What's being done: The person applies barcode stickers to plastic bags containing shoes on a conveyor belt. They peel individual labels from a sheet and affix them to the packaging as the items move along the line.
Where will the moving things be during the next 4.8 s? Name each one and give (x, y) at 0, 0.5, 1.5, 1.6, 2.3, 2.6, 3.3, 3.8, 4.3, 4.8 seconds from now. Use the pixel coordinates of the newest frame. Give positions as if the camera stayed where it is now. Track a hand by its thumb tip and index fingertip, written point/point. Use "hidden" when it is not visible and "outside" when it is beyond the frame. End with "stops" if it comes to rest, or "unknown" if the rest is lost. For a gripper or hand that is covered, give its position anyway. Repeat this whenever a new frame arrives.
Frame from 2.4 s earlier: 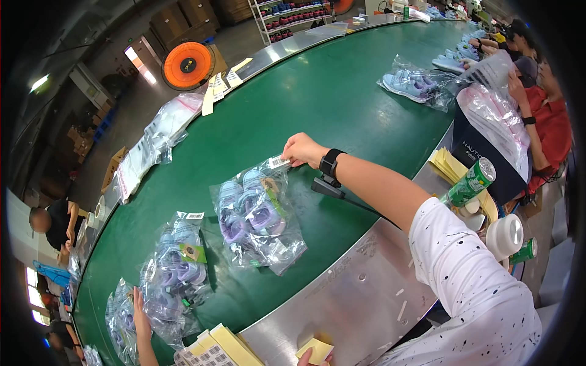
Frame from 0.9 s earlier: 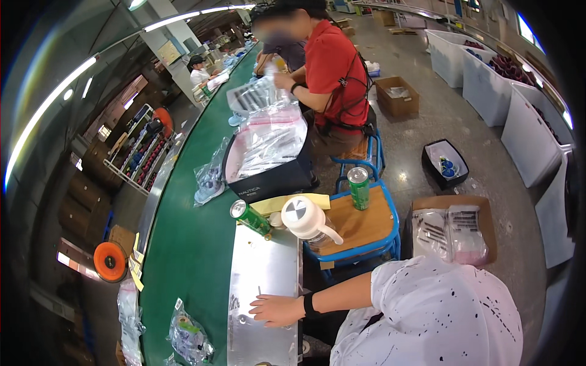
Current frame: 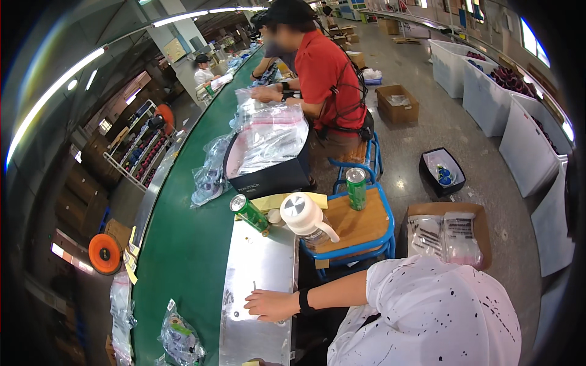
right hand: (261, 318)/(255, 313) (262, 316)/(258, 312) (264, 314)/(258, 310) (264, 314)/(257, 310) (259, 315)/(257, 312) (251, 311)/(253, 309) (254, 312)/(253, 308) (263, 307)/(257, 305) (259, 306)/(251, 305) (258, 306)/(251, 304)

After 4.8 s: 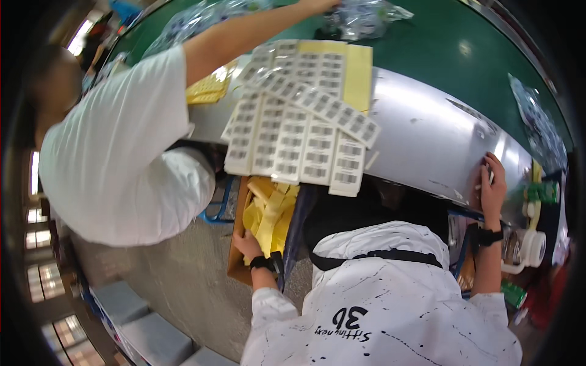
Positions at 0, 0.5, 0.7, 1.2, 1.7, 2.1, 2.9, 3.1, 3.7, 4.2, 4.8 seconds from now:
strip of barcode stickers: hidden hidden hidden hidden (309, 101) (426, 148) (435, 177) (430, 177) (434, 173) (427, 187) (424, 191)
left hand: (246, 232)/(239, 231) (346, 133)/(329, 102) (346, 138)/(330, 112) (343, 136)/(336, 119) (325, 137)/(327, 121) (420, 178)/(438, 170) (429, 161)/(433, 138) (421, 135)/(412, 105) (422, 150)/(427, 139) (414, 143)/(416, 129) (416, 148)/(419, 141)
right hand: (485, 167)/(486, 157) (481, 170)/(483, 160) (479, 171)/(482, 162) (481, 171)/(482, 163) (480, 171)/(481, 163) (469, 180)/(465, 169) (436, 177)/(430, 172) (433, 184)/(427, 178) (441, 167)/(437, 154) (432, 174)/(426, 168) (435, 162)/(434, 148)

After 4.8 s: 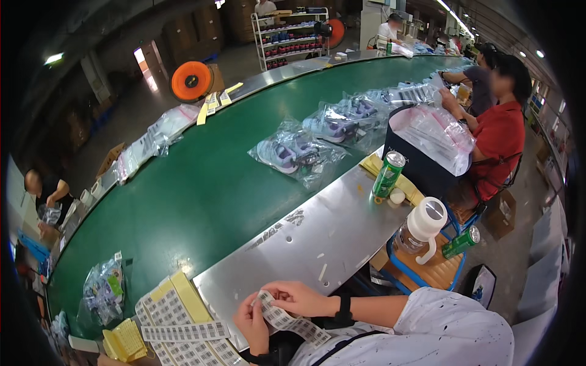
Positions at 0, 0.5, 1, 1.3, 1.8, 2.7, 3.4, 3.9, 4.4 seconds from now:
strip of barcode stickers: (289, 321) (295, 323) (291, 323) (291, 322) (282, 317) (268, 302) (273, 306) (273, 308) (275, 301)
bagged pair of blue shoes: (293, 153) (293, 153) (293, 153) (293, 153) (293, 153) (293, 153) (293, 153) (223, 176) (219, 184)
barcode sticker: hidden hidden hidden (272, 298) (250, 241) (247, 124) (250, 133) (241, 153) (240, 152)
left hand: (259, 302)/(258, 294) (267, 302)/(267, 295) (264, 303)/(263, 295) (262, 301)/(263, 295) (234, 302)/(249, 293) (236, 294)/(241, 285) (241, 297)/(243, 290) (243, 300)/(243, 292) (246, 293)/(247, 285)
right hand: (274, 302)/(265, 294) (274, 295)/(274, 293) (277, 296)/(274, 293) (276, 295)/(276, 293) (266, 271)/(264, 266) (250, 159)/(260, 133) (254, 133)/(257, 132) (243, 153)/(243, 154) (242, 146)/(247, 133)

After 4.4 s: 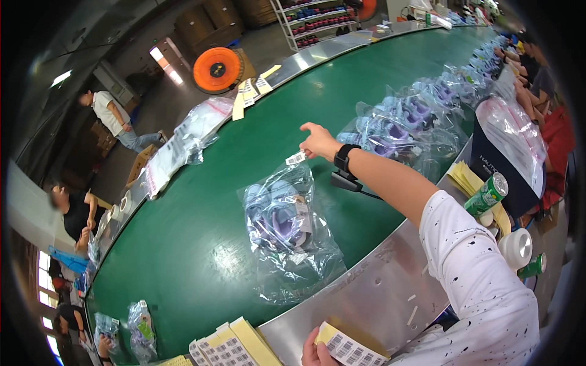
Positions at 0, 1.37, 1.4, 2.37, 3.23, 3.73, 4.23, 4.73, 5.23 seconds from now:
strip of barcode stickers: (351, 349) (331, 357) (332, 358) (339, 356) (342, 351) stops
bagged pair of blue shoes: (282, 224) (220, 274) stops
bagged pair of blue shoes: (377, 139) (377, 139) (377, 139) (377, 139) (272, 224) (270, 224) (263, 231) (232, 249) (232, 249)
bagged pair of blue shoes: (407, 113) (407, 113) (407, 113) (407, 113) (407, 113) (407, 113) (407, 113) (370, 143) (283, 217)
barcode sticker: (296, 158) (215, 221) stops
barcode sticker: hidden hidden hidden (309, 348) (308, 156) (290, 170) (291, 179) (214, 216) (214, 216)
left hand: (319, 343)/(318, 331) (302, 349)/(281, 337) (303, 349)/(284, 337) (315, 348)/(288, 332) (305, 350)/(288, 338) (309, 349)/(293, 337) (308, 350)/(291, 339) (314, 347)/(292, 334) (315, 347)/(300, 338)
right hand: (297, 149)/(300, 131) (301, 281)/(289, 257) (306, 303)/(292, 282) (320, 342)/(319, 340) (307, 180)/(312, 163) (295, 167)/(299, 166) (303, 173)/(309, 157) (381, 132)/(381, 122) (303, 220)/(295, 198)

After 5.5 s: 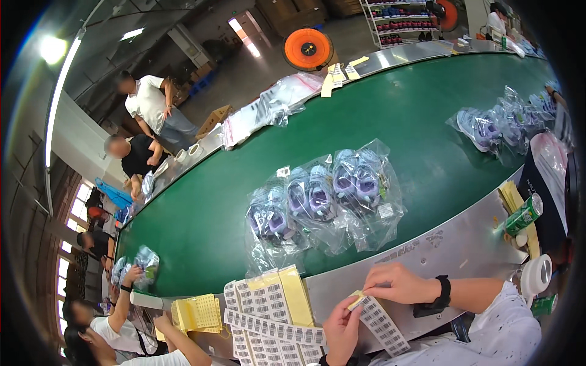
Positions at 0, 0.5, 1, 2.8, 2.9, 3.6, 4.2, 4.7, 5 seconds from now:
bagged pair of blue shoes: (363, 183) (363, 183) (363, 183) (329, 194) (326, 192) (269, 202) stops
bagged pair of blue shoes: (480, 128) (480, 128) (480, 128) (480, 128) (480, 128) (462, 139) (363, 183) stops
barcode sticker: hidden (344, 310) (393, 139) (283, 160) stops
barcode sticker: hidden hidden hidden hidden hidden hidden hidden (361, 295) (374, 224)
left hand: (360, 308)/(355, 296) (359, 309)/(351, 298) (358, 303)/(345, 288) (358, 307)/(345, 292) (359, 305)/(346, 290) (351, 305)/(332, 291) (354, 304)/(348, 293) (364, 303)/(355, 290) (360, 304)/(345, 288)
right hand: (370, 294)/(369, 292) (370, 296)/(370, 295) (394, 159)/(400, 145) (352, 192)/(355, 185) (344, 189)/(347, 182) (469, 135)/(473, 124) (363, 286)/(362, 283) (371, 292)/(373, 288) (387, 216)/(386, 218)

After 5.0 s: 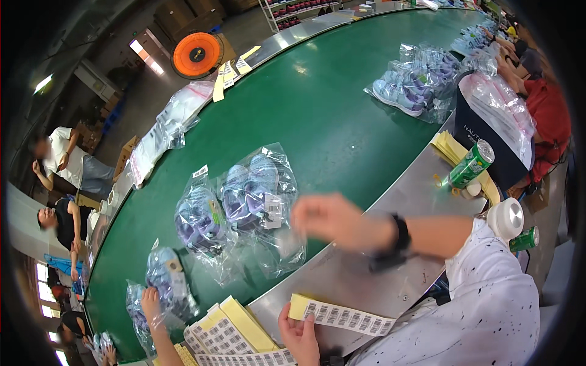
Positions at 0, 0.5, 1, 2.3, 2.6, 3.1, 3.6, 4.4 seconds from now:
strip of barcode stickers: (342, 317) (341, 321) (340, 323) (327, 327) (325, 334) (323, 334) (325, 329) (325, 328)
bagged pair of blue shoes: (256, 199) (251, 204) (246, 208) (198, 242) stops
bagged pair of blue shoes: (400, 91) (400, 91) (400, 91) (254, 195) (248, 196) stops
barcode sticker: (291, 236) (270, 151) (262, 156) hidden hidden hidden hidden (207, 192)
barcode sticker: hidden hidden hidden hidden hidden (289, 323) (272, 175) (269, 152)
left hand: (313, 315)/(291, 303) (307, 320)/(292, 310) (309, 321)/(295, 311) (303, 318)/(297, 309) (302, 320)/(295, 312) (295, 321)/(287, 314) (303, 321)/(281, 310) (300, 321)/(281, 312)
right hand: (304, 223)/(303, 224) (275, 147)/(275, 149) (264, 154)/(264, 152) (284, 201)/(273, 179) (307, 313)/(304, 308) (308, 312)/(310, 309) (290, 176)/(292, 175) (277, 150)/(279, 146)

